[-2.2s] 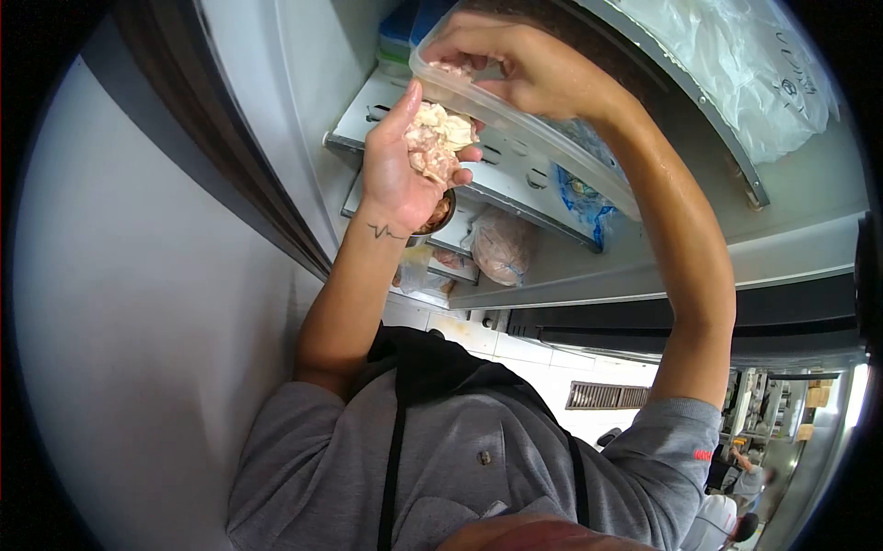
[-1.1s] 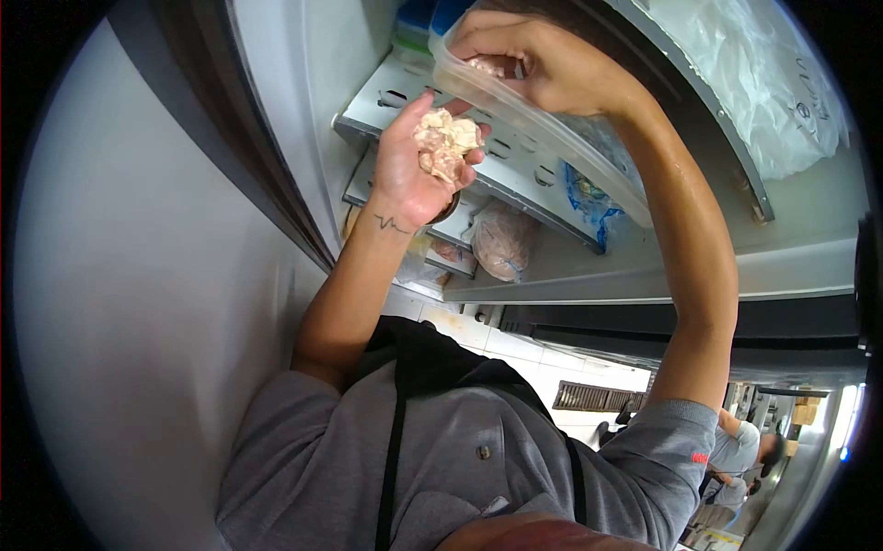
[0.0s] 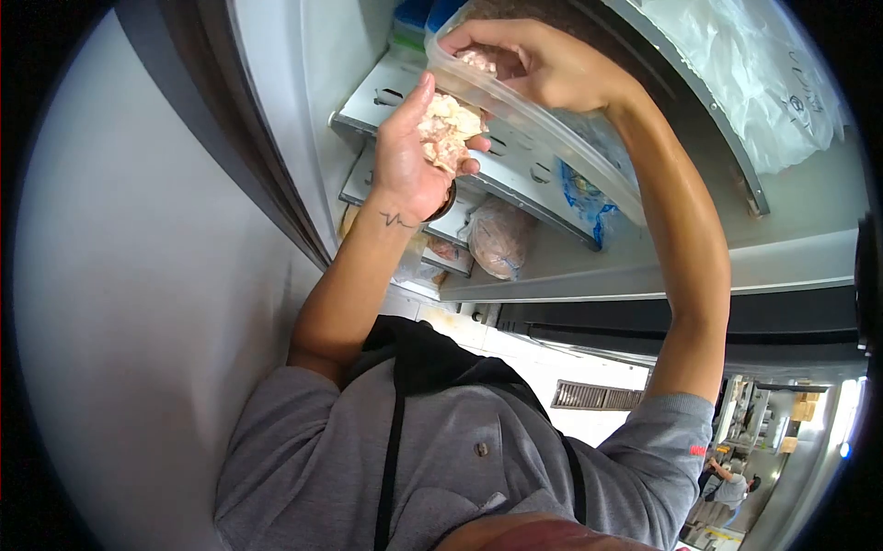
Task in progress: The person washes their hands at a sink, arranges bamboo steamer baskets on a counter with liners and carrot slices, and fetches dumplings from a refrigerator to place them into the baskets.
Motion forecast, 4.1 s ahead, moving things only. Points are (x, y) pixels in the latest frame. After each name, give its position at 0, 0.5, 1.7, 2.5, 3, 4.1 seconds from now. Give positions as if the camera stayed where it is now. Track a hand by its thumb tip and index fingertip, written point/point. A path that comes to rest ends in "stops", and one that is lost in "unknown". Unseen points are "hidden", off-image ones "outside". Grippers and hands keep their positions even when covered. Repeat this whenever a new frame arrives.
clear plastic tub of pork dumplings: (546, 107) (553, 109) (582, 99) (600, 155) stops
left hand: (421, 73)/(471, 86) (425, 80)/(473, 93) (461, 93)/(501, 114) (488, 167)/(541, 179) (525, 202)/(541, 185) (533, 206)/(552, 193)
right hand: (485, 93)/(442, 58) (492, 95)/(454, 70) (612, 107)/(592, 78) (565, 240)/(542, 210) (562, 238)/(562, 200) (560, 236)/(569, 198)

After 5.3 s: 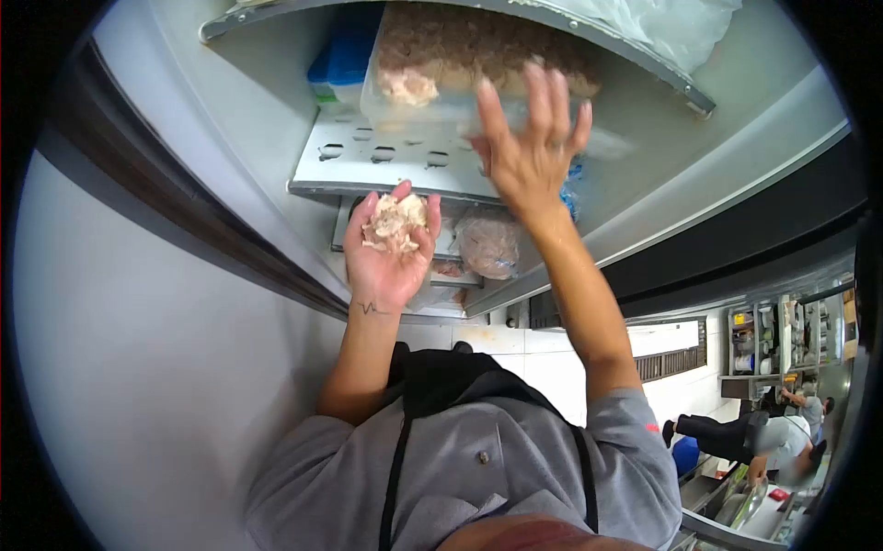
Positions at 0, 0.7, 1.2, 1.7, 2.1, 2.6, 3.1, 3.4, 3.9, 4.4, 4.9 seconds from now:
clear plastic tub of pork dumplings: (476, 76) (442, 49) (442, 49) (442, 49) (442, 49) hidden hidden hidden hidden hidden hidden
blue plastic lid: (352, 48) (406, 67) (499, 106) (638, 343) (703, 435) (761, 387) (772, 368) (784, 358) (800, 339) (789, 354) (788, 355)
clear tray of white dumplings: (348, 92) (405, 90) (527, 160) (572, 318) (642, 433) (755, 385) (774, 363) (791, 354) (804, 336) (791, 347) hidden
left hand: (371, 196)/(407, 184) (367, 183)/(404, 169) (366, 203)/(399, 182) (426, 271)/(455, 259) (477, 303)/(498, 312) (656, 342)/(657, 359) (725, 333)/(721, 344) (753, 320)/(752, 329) (763, 304)/(763, 308) (789, 290)/(789, 295) (796, 304)/(794, 305)
right hand: (472, 129)/(484, 80) (445, 81)/(435, 68) (391, 149)/(394, 134) (623, 466)/(632, 441) (662, 454)/(673, 429) (749, 401)/(758, 384) (773, 376)/(776, 368) (786, 363)/(790, 356) (800, 345)/(803, 342) (788, 350)/(790, 348) (794, 305)/(796, 299)

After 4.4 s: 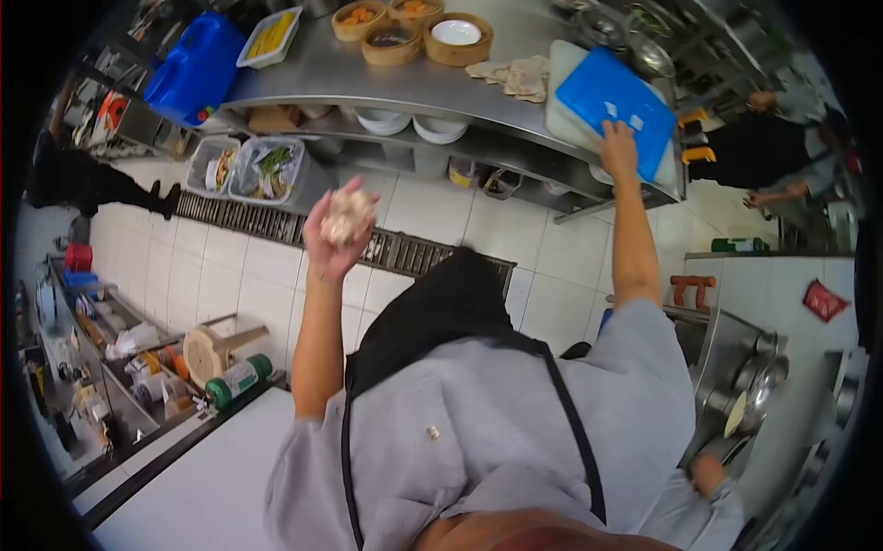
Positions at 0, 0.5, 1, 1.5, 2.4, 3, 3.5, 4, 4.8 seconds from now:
pink pork dumpling: hidden hidden (407, 19) (379, 30) stops
pink pork dumpling: hidden hidden (379, 40) (320, 47) (401, 15) (399, 21) stops
pink pork dumpling: hidden hidden (358, 43) (295, 54) (321, 39) (318, 42) (330, 30) (343, 12) (344, 16)
pink pork dumpling: hidden hidden (368, 46) (310, 55) (337, 43) (333, 46) (335, 43) (338, 41) (342, 42)
left hand: (324, 194)/(357, 179) (433, 77)/(442, 66) (366, 44)/(388, 35) (302, 51)/(327, 40) (326, 39)/(353, 29) (321, 41)/(345, 31) (311, 28)/(343, 28) (331, 27)/(346, 28) (338, 25)/(351, 25)
right hand: (603, 141)/(605, 124) (440, 72)/(414, 60) (404, 8)/(397, 10) (375, 33)/(372, 23) (390, 15)/(394, 12) (393, 36)/(391, 26) (337, 43)/(328, 32) (355, 15)/(351, 15) (352, 29)/(346, 14)

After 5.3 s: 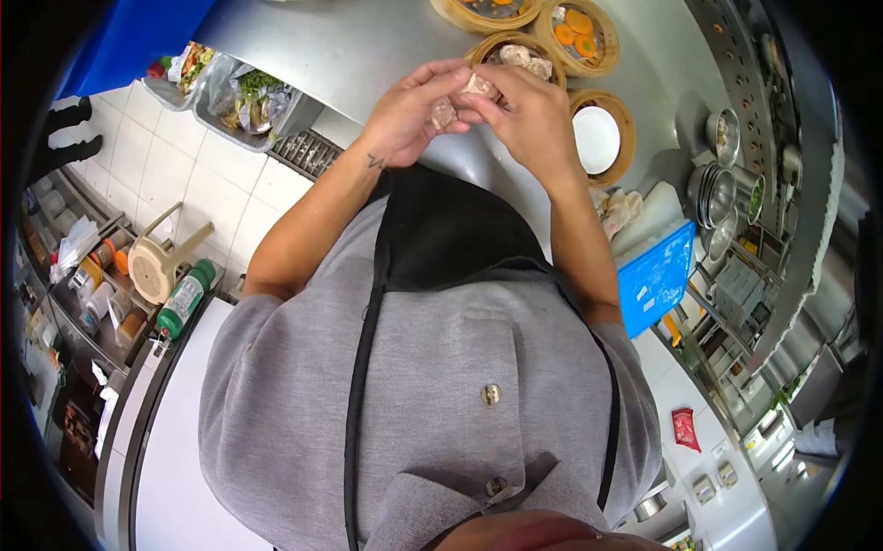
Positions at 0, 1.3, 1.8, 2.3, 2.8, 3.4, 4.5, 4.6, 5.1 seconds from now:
pink pork dumpling: (480, 87) (504, 81) (517, 81) stops
pink pork dumpling: (441, 113) (411, 104) (411, 99) (480, 114) (498, 117) (552, 105) (543, 110) stops
stained beige cloth: (617, 209) (617, 209) (617, 209) (617, 209) (617, 209) (617, 209) (617, 209) (629, 221) (621, 236)
left hand: (460, 71)/(473, 75) (436, 67)/(440, 68) (427, 57)/(438, 66) (460, 71)/(483, 81) (486, 102)/(492, 102) (550, 80)/(566, 68) (545, 67)/(559, 55) (577, 112)/(597, 102) (632, 273)/(644, 263)
right hand: (474, 103)/(476, 69) (511, 94)/(509, 80) (529, 119)/(521, 95) (479, 134)/(476, 100) (496, 136)/(507, 101) (540, 109)/(559, 99) (583, 164)/(595, 143) (611, 220)/(627, 211) (627, 330)/(635, 335)

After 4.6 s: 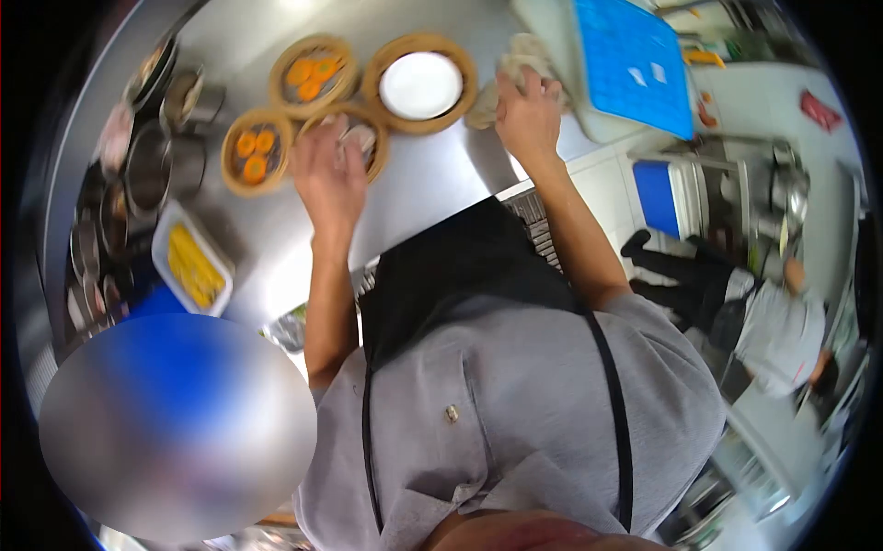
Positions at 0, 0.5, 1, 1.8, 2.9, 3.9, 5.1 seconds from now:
blue plastic lid: (633, 62) (635, 65) (652, 58) (736, 182) (632, 134) stops
clear tray of white dumplings: hidden (633, 84) (660, 85) (654, 73) (624, 67) (632, 58) (632, 58)
stained beige cloth: (519, 76) (541, 81) (516, 87) (516, 87) (516, 87) (511, 103) (511, 103)
white dumpling: hidden hidden hidden hidden hidden (632, 57) (266, 78)
left hand: (350, 138)/(341, 118) (592, 89)/(587, 68) (678, 83)/(669, 82) (647, 127)/(648, 121) (572, 100)/(556, 90) (605, 27)/(594, 11) (256, 172)/(235, 164)
right hand: (508, 97)/(503, 76) (670, 118)/(681, 111) (689, 111)/(698, 113) (756, 242)/(757, 234) (590, 20)/(577, 11) (642, 68)/(632, 51) (266, 76)/(247, 77)

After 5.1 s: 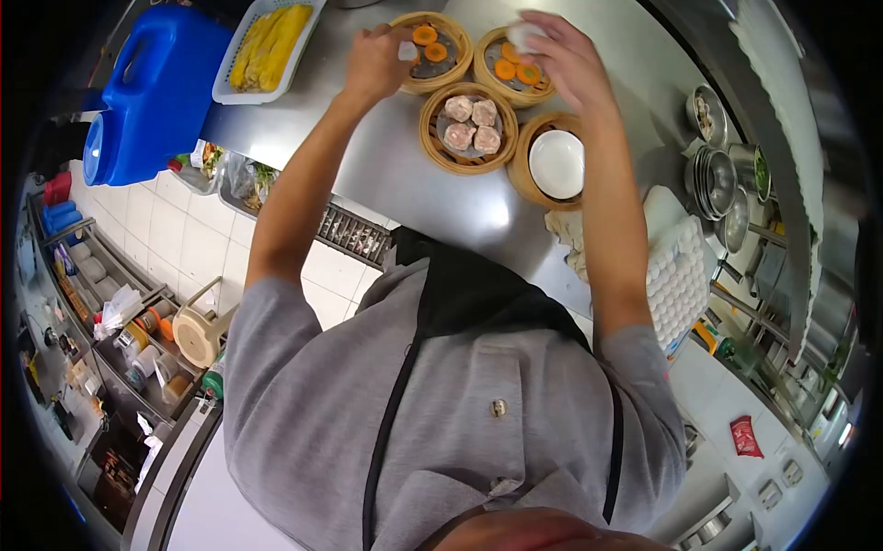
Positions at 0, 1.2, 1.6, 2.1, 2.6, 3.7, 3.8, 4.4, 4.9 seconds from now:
white dumpling: (524, 37) (423, 30) stops
white dumpling: hidden hidden hidden hidden hidden (615, 135) (617, 136) (637, 122) (618, 109)
left hand: (407, 61)/(407, 36) (407, 55)/(406, 34) (410, 52)/(411, 26) (428, 53)/(403, 18) (562, 159)/(558, 120) (493, 183)/(478, 158) (484, 175)/(469, 154) (513, 141)/(504, 120) (505, 121)/(493, 105)
right hand: (530, 38)/(519, 18) (430, 29)/(435, 25) (428, 29)/(416, 21) (591, 98)/(593, 83) (661, 269)/(662, 244) (612, 145)/(635, 128) (613, 149)/(634, 133) (633, 155)/(649, 149) (617, 115)/(624, 101)

